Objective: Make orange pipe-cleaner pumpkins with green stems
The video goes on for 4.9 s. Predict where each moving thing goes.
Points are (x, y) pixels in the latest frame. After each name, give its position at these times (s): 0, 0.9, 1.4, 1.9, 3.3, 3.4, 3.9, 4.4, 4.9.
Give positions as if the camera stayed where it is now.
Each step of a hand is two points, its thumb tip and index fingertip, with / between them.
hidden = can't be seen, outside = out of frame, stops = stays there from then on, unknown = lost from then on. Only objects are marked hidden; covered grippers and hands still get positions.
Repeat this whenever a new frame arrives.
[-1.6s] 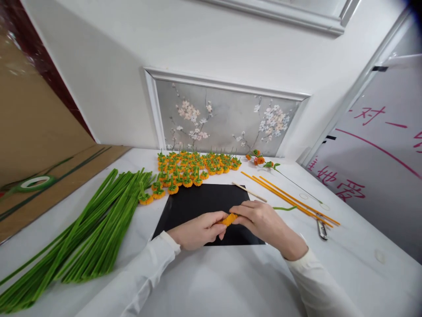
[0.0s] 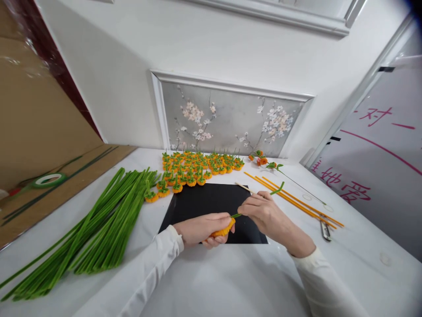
coiled orange pipe cleaner: (224, 230) (223, 236) (231, 217) (232, 216) (231, 226) (223, 234) (206, 206) (194, 200) (200, 198)
green pipe cleaner: (237, 215) (235, 221) (240, 215) (241, 217) (239, 220) (240, 215) (209, 224) (201, 230) (211, 223)
left hand: (234, 218)/(233, 232) (238, 224)/(232, 240) (234, 221)/(231, 226) (234, 223)/(235, 227) (244, 226)/(235, 240) (239, 216)/(233, 231) (203, 182)/(210, 190) (186, 178)/(196, 187) (192, 181)/(204, 186)
right hand: (248, 207)/(240, 215) (241, 214)/(234, 223) (246, 211)/(241, 215) (247, 214)/(245, 222) (246, 211)/(240, 219) (249, 204)/(242, 209) (208, 229)/(212, 245) (208, 254)/(223, 259) (222, 255)/(217, 252)

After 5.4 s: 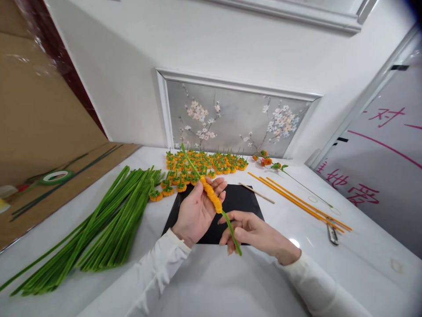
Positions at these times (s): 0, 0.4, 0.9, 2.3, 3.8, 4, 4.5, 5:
coiled orange pipe cleaner: (211, 195) (213, 200) (220, 195) (211, 211) (216, 191) (215, 189) (227, 191) (223, 187)
green pipe cleaner: (227, 220) (230, 212) (244, 196) (226, 188) (238, 196) (238, 199) (238, 204) (238, 194)
left hand: (202, 182)/(211, 181) (205, 182)/(209, 183) (205, 183)/(211, 185) (223, 192)/(220, 201) (215, 198)/(220, 183) (213, 191)/(217, 182) (229, 197)/(230, 187) (220, 191)/(221, 183)
right hand: (233, 233)/(221, 227) (233, 217)/(225, 223) (253, 194)/(254, 198) (242, 219)/(236, 199) (253, 208)/(243, 210) (253, 212)/(239, 211) (240, 217)/(236, 220) (240, 215)/(238, 222)

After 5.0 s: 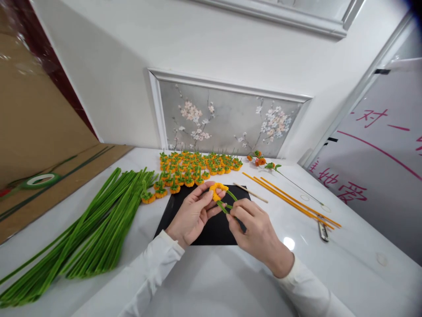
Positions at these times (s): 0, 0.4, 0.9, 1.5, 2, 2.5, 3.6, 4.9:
coiled orange pipe cleaner: (216, 188) (217, 189) (218, 190) (218, 193) (219, 198) (216, 197) (220, 197) (222, 194)
green pipe cleaner: (231, 195) (233, 196) (234, 195) (235, 194) (234, 195) (232, 195) (238, 195) (239, 192)
left hand: (213, 192)/(214, 184) (212, 194)/(213, 186) (216, 196)/(215, 190) (216, 193)/(215, 190) (216, 197)/(218, 195) (218, 199)/(218, 188) (215, 196)/(219, 190) (224, 201)/(221, 192)
right hand: (232, 216)/(230, 223) (233, 215)/(231, 220) (233, 214)/(231, 220) (233, 214)/(230, 219) (232, 216)/(229, 221) (231, 217)/(225, 215) (237, 215)/(228, 205) (235, 217)/(223, 209)

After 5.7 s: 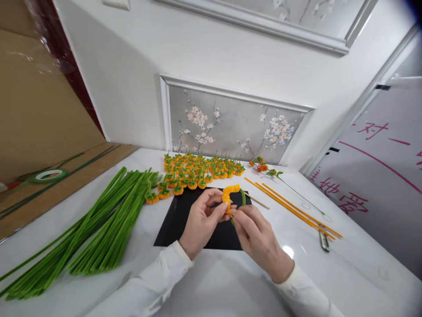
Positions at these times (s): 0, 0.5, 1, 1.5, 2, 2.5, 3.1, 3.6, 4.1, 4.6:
coiled orange pipe cleaner: (227, 195) (227, 196) (227, 197) (226, 196) (232, 197) (236, 208) (232, 214) (232, 222) stops
green pipe cleaner: (243, 196) (243, 197) (245, 197) (244, 197) (247, 201) (243, 208) (235, 222) (238, 241) (232, 243) (233, 231)
left hand: (230, 203)/(223, 196) (231, 203)/(224, 202) (229, 202)/(224, 198) (227, 200)/(224, 196) (233, 205)/(230, 202) (235, 214)/(237, 212) (237, 212)/(235, 212) (241, 215)/(233, 219) (239, 214)/(234, 215) (236, 215)/(232, 211)
right hand: (239, 222)/(228, 213) (238, 221)/(227, 212) (239, 219)/(228, 209) (240, 219)/(228, 210) (237, 223)/(224, 213) (243, 212)/(236, 204) (242, 210)/(236, 205) (241, 212)/(233, 211) (243, 210)/(234, 207) (242, 209)/(233, 207)

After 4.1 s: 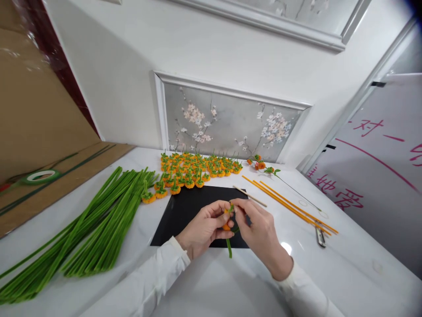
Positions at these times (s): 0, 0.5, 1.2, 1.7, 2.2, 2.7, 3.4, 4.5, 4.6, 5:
coiled orange pipe cleaner: (227, 219) (226, 222) (228, 212) (231, 219) (232, 216) (225, 221) (222, 198) (223, 201) (224, 202) (221, 210)
green pipe cleaner: (229, 242) (230, 230) (234, 225) (229, 240) (237, 237) (234, 233) (226, 206) (237, 216) (236, 215) (229, 215)
left hand: (236, 213)/(231, 214) (233, 213)/(228, 210) (233, 208)/(230, 207) (233, 213)/(231, 216) (233, 214)/(232, 211) (228, 201)/(230, 214) (224, 200)/(217, 193) (223, 203)/(220, 191) (224, 204)/(223, 192) (229, 223)/(228, 192)
right hand: (239, 209)/(230, 206) (238, 208)/(230, 205) (238, 206)/(232, 201) (236, 213)/(228, 207) (237, 209)/(229, 202) (235, 209)/(233, 214) (230, 211)/(229, 218) (252, 218)/(251, 231) (246, 217)/(242, 223) (235, 218)/(232, 225)

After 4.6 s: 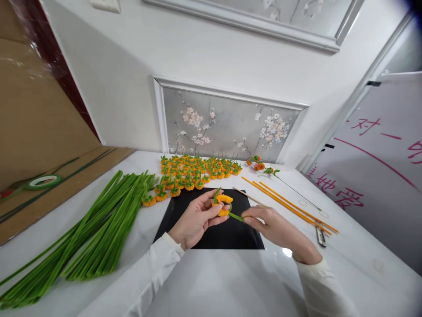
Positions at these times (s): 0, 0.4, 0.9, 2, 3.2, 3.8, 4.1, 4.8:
coiled orange pipe cleaner: (223, 203) (220, 211) (220, 216) (219, 207) (225, 206) (221, 210) (226, 204) (233, 222)
green pipe cleaner: (235, 217) (228, 217) (228, 219) (228, 207) (218, 197) (211, 192) (220, 188) (241, 230)
left hand: (223, 205)/(222, 194) (228, 225)/(227, 194) (228, 214)/(232, 210) (220, 200)/(221, 201) (224, 209)/(227, 196) (216, 201)/(220, 201) (217, 197)/(224, 193) (241, 221)/(242, 221)
right hand: (246, 218)/(242, 225) (234, 219)/(232, 227) (232, 221)/(233, 230) (229, 216)/(229, 200) (236, 207)/(233, 206) (232, 211)/(228, 215) (237, 210)/(229, 212) (233, 206)/(229, 208)

